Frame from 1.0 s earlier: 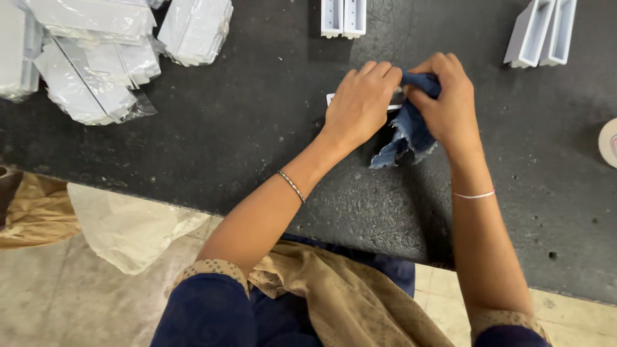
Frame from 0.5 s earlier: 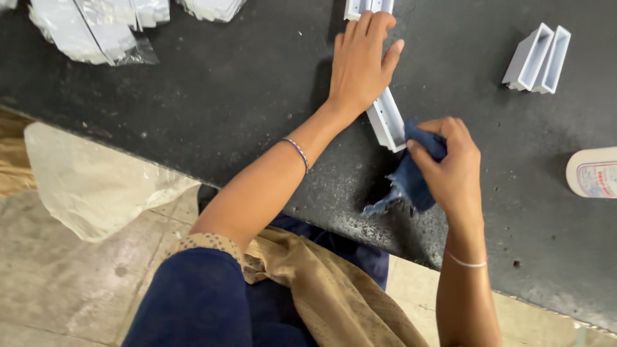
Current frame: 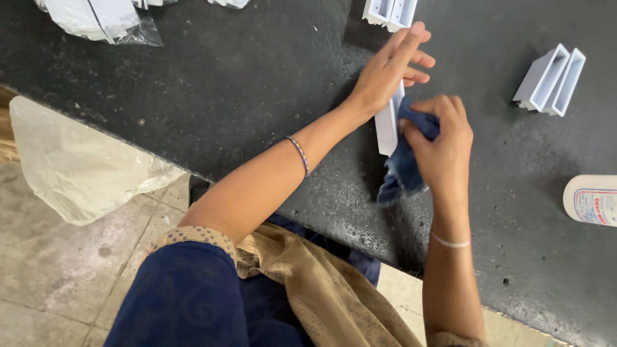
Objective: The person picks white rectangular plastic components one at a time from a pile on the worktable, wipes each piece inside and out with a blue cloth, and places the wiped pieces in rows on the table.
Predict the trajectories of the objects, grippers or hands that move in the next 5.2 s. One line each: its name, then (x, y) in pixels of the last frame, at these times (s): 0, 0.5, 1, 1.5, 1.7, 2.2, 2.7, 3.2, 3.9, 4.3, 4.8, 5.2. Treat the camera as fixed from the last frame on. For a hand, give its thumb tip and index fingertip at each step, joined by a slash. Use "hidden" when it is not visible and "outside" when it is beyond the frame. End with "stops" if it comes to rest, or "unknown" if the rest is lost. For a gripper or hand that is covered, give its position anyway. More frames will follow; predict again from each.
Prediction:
white rectangular plastic component: (389, 116) (393, 120) (388, 116) (388, 112) (390, 112) (394, 86) (396, 86) (390, 86) (378, 83) (378, 83) (387, 105) (399, 147)
frayed blue cloth: (406, 154) (400, 150) (445, 138) (414, 115) (404, 136) (414, 128) (420, 126) (413, 132) (512, 162) (501, 162) (486, 162) (462, 154)
left hand: (412, 36)/(423, 38) (430, 53)/(442, 27) (412, 66)/(386, 65) (385, 109)/(375, 118) (385, 109)/(373, 117) (397, 82)/(395, 67) (404, 80)/(403, 73) (396, 81)/(392, 75) (317, 17)/(315, 18) (361, 83)/(361, 44) (352, 106)/(370, 61) (365, 132)/(398, 73)
right hand: (407, 125)/(419, 111) (412, 110)/(422, 99) (452, 108)/(465, 102) (418, 86)/(434, 82) (413, 101)/(429, 97) (425, 93)/(440, 91) (425, 91)/(438, 89) (419, 101)/(431, 100) (514, 128)/(518, 124) (501, 128)/(506, 124) (494, 124)/(501, 121) (476, 128)/(488, 125)

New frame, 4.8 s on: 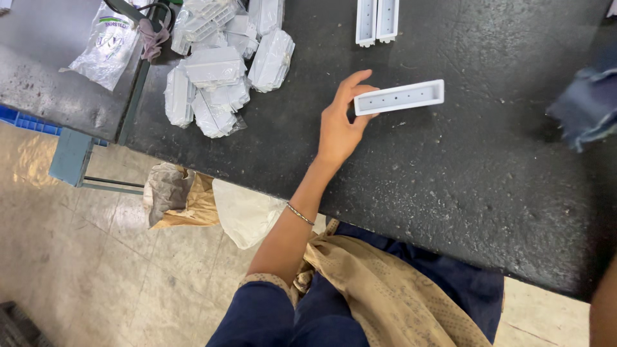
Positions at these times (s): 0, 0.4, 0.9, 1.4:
white rectangular plastic component: (399, 97) (424, 129) (443, 120) (441, 113)
frayed blue cloth: (588, 104) (535, 109) (497, 120) (476, 141)
left hand: (374, 111)/(365, 71) (394, 128)/(399, 67) (420, 76)/(424, 56) (443, 85)/(429, 101)
right hand: (565, 56)/(583, 46) (537, 72)/(558, 60) (495, 89)/(512, 77) (464, 112)/(480, 100)

